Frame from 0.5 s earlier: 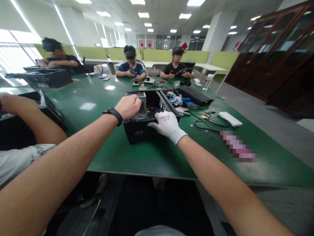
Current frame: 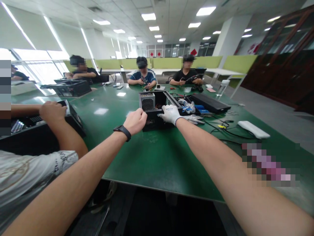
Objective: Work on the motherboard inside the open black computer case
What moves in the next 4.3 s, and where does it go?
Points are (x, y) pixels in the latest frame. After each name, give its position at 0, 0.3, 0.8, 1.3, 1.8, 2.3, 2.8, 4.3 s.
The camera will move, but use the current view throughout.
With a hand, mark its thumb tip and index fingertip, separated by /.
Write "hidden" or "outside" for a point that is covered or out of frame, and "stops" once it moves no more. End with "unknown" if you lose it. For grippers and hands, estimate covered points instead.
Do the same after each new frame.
open black computer case: (157, 111) (160, 117) (168, 148) (171, 154) (170, 154) (169, 154) (170, 154) (172, 156)
left hand: (145, 112)/(145, 118) (146, 111)/(146, 112) (162, 148)/(162, 144) (154, 160)/(157, 148) (154, 158)/(157, 149) stops
right hand: (158, 115)/(164, 110) (159, 125)/(165, 119) (173, 183)/(182, 176) (178, 204)/(186, 194) (177, 204)/(185, 193) (177, 204)/(185, 192) (178, 205)/(185, 192) (179, 200)/(188, 195)

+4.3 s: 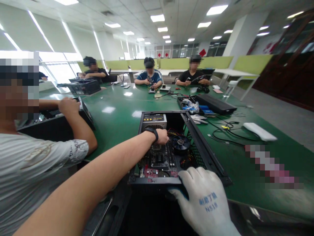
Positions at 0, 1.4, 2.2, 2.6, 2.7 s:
open black computer case: (173, 151) (162, 108) (174, 150) stops
right hand: (175, 186)/(183, 181) (159, 116)/(165, 111) (175, 187)/(181, 177) (176, 189)/(181, 180) (176, 189)/(181, 180)

